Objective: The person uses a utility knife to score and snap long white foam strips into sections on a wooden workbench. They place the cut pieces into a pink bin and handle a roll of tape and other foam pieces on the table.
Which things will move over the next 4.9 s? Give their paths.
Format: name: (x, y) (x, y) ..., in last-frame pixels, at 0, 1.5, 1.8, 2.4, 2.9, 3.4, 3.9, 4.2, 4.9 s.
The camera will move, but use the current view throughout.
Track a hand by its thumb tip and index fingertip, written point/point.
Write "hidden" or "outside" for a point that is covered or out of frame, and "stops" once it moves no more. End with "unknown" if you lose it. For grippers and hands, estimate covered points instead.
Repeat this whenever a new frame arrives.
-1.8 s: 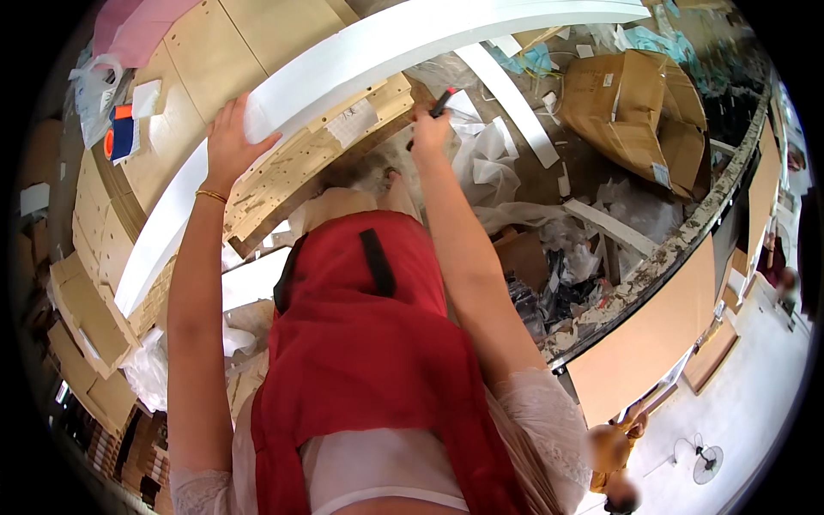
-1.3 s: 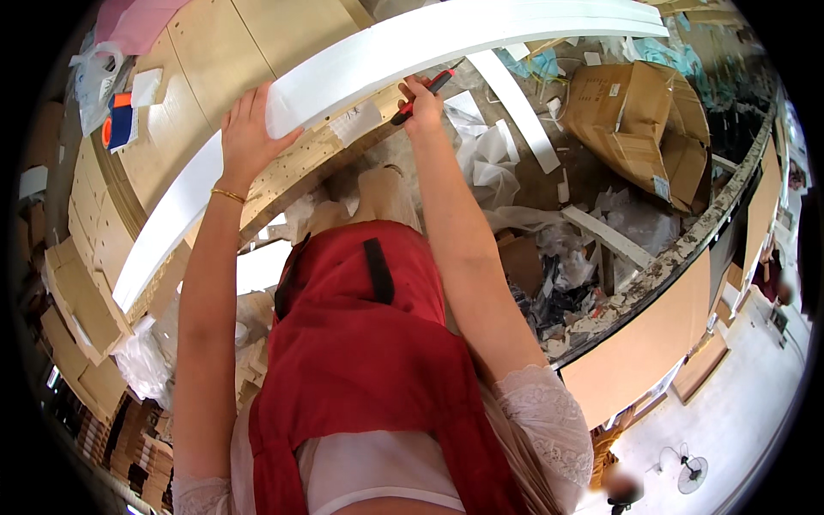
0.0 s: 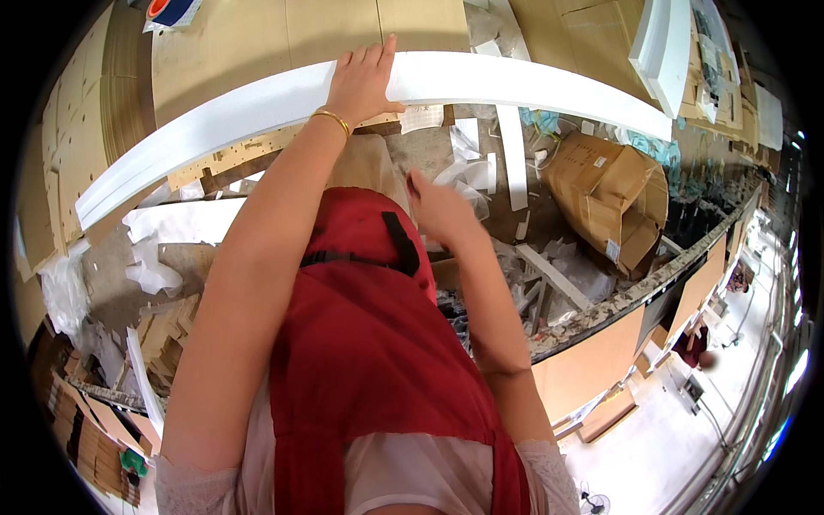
red and black utility knife: (413, 191) (297, 103) (340, 194) (305, 71) (207, 117) (240, 236) (241, 93) (236, 92) (149, 158)
bundle of long white foam strips: (373, 80) (277, 100) (280, 100) (256, 105) (238, 113) (235, 110) (219, 117) (211, 117) (183, 135)
left hand: (396, 106)/(390, 40) (279, 126)/(257, 78) (284, 120)/(260, 75) (200, 157)/(177, 112) (210, 153)/(189, 110) (211, 147)/(191, 105) (179, 165)/(153, 114) (155, 178)/(134, 139) (154, 185)/(131, 146)
right hand: (414, 194)/(422, 160) (294, 138)/(308, 93) (330, 216)/(349, 166) (315, 117)/(305, 54) (207, 153)/(213, 110) (243, 244)/(244, 201) (251, 129)/(243, 68) (242, 123)/(240, 74) (154, 188)/(152, 149)

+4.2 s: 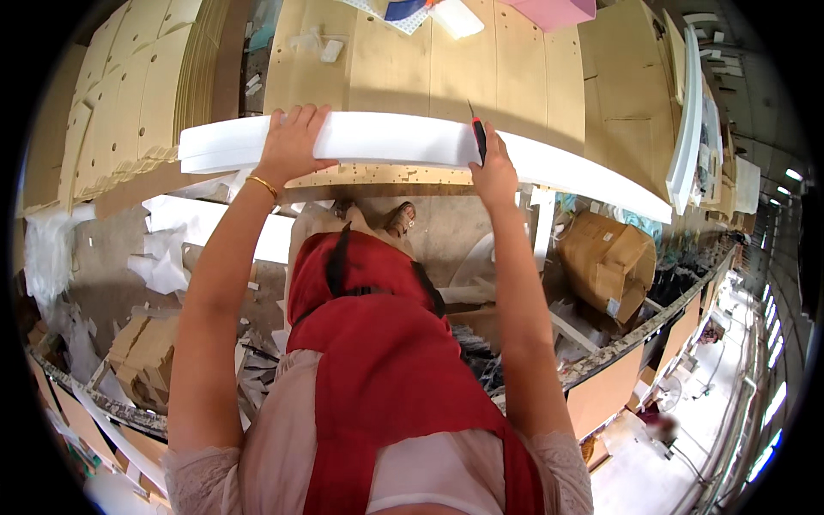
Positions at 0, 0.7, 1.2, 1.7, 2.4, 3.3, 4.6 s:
red and black utility knife: (479, 135) (357, 140) (451, 205) (438, 151) (585, 228) (584, 190) (589, 173)
bundle of long white foam strips: (457, 144) (433, 145) (434, 146) (549, 193) (602, 239) (591, 200) (592, 181)
left hand: (330, 163)/(327, 108) (331, 170)/(338, 113) (325, 167)/(331, 114) (342, 178)/(352, 128) (519, 218)/(549, 184) (515, 209)/(537, 168) (482, 181)/(494, 139)
right hand: (470, 162)/(492, 125) (350, 174)/(366, 133) (434, 231)/(467, 196) (451, 177)/(454, 142) (584, 254)/(595, 226) (591, 212)/(592, 187) (594, 195)/(598, 170)

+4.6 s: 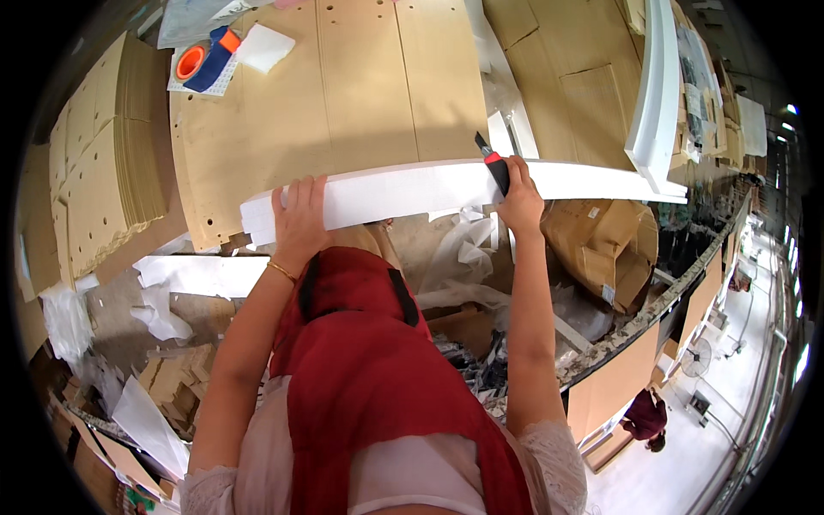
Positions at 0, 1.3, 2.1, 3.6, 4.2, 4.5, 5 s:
red and black utility knife: (496, 167) (426, 210) (346, 207) (411, 158) (416, 155) (433, 174) (442, 158)
bundle of long white foam strips: (489, 182) (504, 178) (469, 185) (567, 179) (543, 172) (474, 194) (465, 170)
left hand: (332, 225)/(322, 177) (337, 214)/(317, 171) (328, 204)/(329, 176) (323, 206)/(305, 167) (321, 204)/(319, 170) (314, 216)/(319, 176) (327, 192)/(322, 155)
right hand: (511, 194)/(506, 161) (409, 230)/(434, 199) (346, 238)/(359, 196) (429, 197)/(429, 156) (434, 173)/(426, 153) (448, 203)/(447, 166) (464, 186)/(454, 151)

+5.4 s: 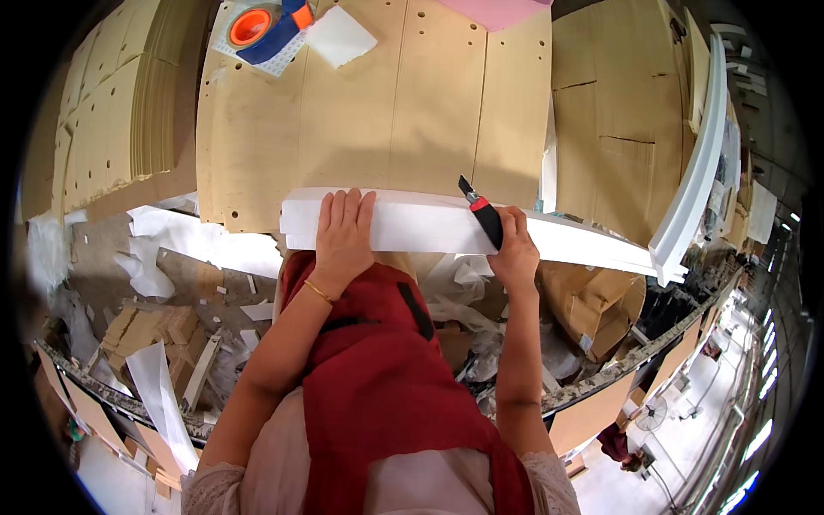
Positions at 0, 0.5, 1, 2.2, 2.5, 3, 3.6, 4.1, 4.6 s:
red and black utility knife: (484, 215) (473, 208) (322, 214) (392, 76) (400, 79) stops
bundle of long white foam strips: (515, 233) (509, 236) (469, 233) (481, 235) (496, 246) (501, 303) (423, 241) (411, 197) (428, 191)
left hand: (360, 228)/(369, 193) (371, 227)/(376, 192) (382, 227)/(388, 188) (376, 224)/(378, 191) (376, 232)/(372, 189) (222, 302)/(153, 214) (71, 248)/(57, 207) (120, 157)/(95, 134) (150, 120)/(133, 95)
right hand: (497, 248)/(499, 213) (475, 237)/(474, 195) (336, 195)/(323, 197) (410, 151)/(413, 93) (422, 242)/(405, 196) (359, 294)/(326, 247) (470, 273)/(494, 209) (386, 243)/(395, 235) (344, 241)/(340, 181)

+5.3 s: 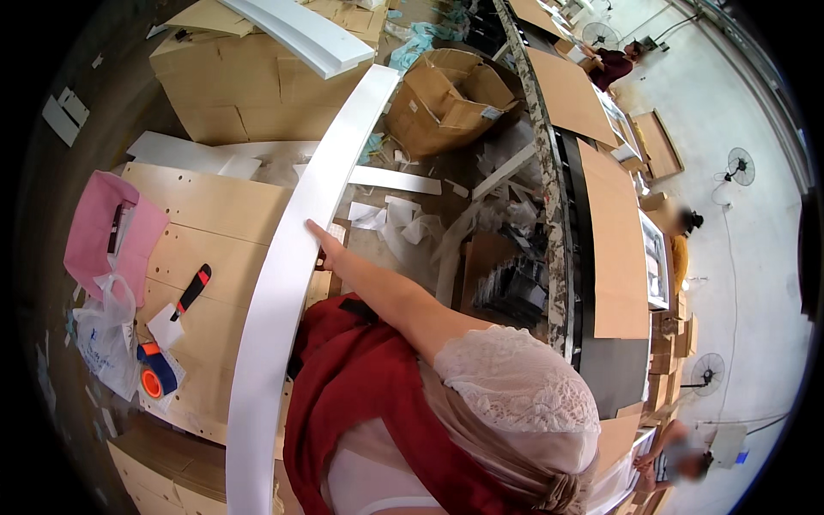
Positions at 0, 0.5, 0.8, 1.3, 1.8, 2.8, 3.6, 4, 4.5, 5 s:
red and black utility knife: (193, 291) (193, 291) (193, 291) (193, 291) (193, 291) (193, 291) (188, 288) (287, 184) (304, 206) (265, 192)
bundle of long white foam strips: (277, 303) (250, 327) (249, 359) (252, 335) (249, 320) (254, 303) (251, 323) (257, 303) (258, 304) (253, 322)
left hand: (206, 501)/(194, 507) (268, 339)/(224, 304) (277, 354)/(248, 325) (278, 344)/(237, 332) (274, 330)/(232, 310) (281, 326)/(240, 301) (286, 234)/(256, 228) (295, 243)/(254, 233) (295, 244)/(254, 232) (294, 275)/(236, 267)
right hand: (304, 222)/(305, 232) (264, 392)/(272, 391) (282, 341)/(286, 343) (285, 161)/(294, 155) (303, 138)/(288, 156) (290, 166)/(294, 164) (204, 286)/(182, 279) (303, 195)/(290, 177) (332, 217)/(307, 203) (281, 203)/(269, 183)

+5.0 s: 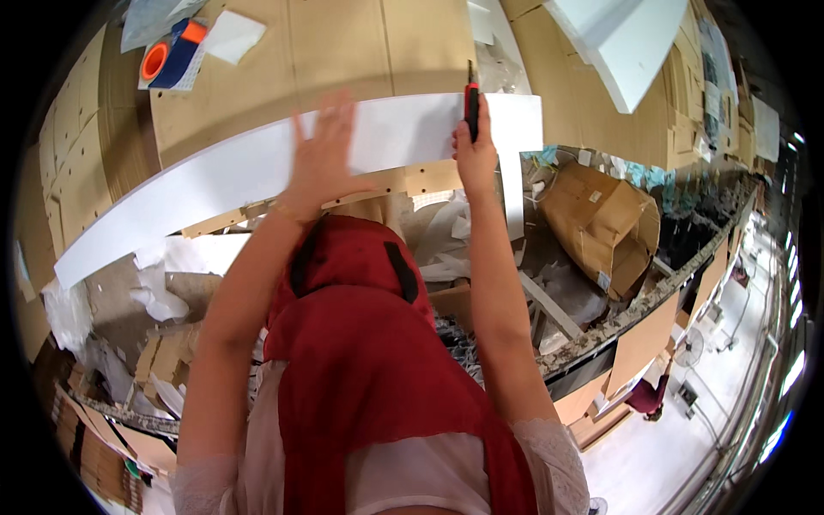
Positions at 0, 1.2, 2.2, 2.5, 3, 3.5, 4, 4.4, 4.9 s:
red and black utility knife: (471, 106) (363, 139) (382, 167) (354, 101) (247, 168) (298, 220) (340, 127) (239, 173) (237, 180)
bundle of long white foam strips: (290, 157) (277, 169) (263, 166) (232, 176) (210, 188) (212, 188) stops
left hand: (373, 181)/(352, 101) (306, 186)/(307, 142) (310, 185)/(297, 125) (263, 200)/(224, 132) (261, 200)/(230, 138) (259, 205)/(227, 137) (202, 216)/(187, 167) (232, 213)/(204, 154) (226, 215)/(211, 163)
right hand: (461, 127)/(483, 99) (369, 177)/(379, 135) (379, 204)/(402, 165) (358, 118)/(381, 84) (274, 196)/(274, 150) (307, 254)/(325, 211) (354, 150)/(371, 113) (261, 201)/(262, 158) (252, 215)/(253, 176)

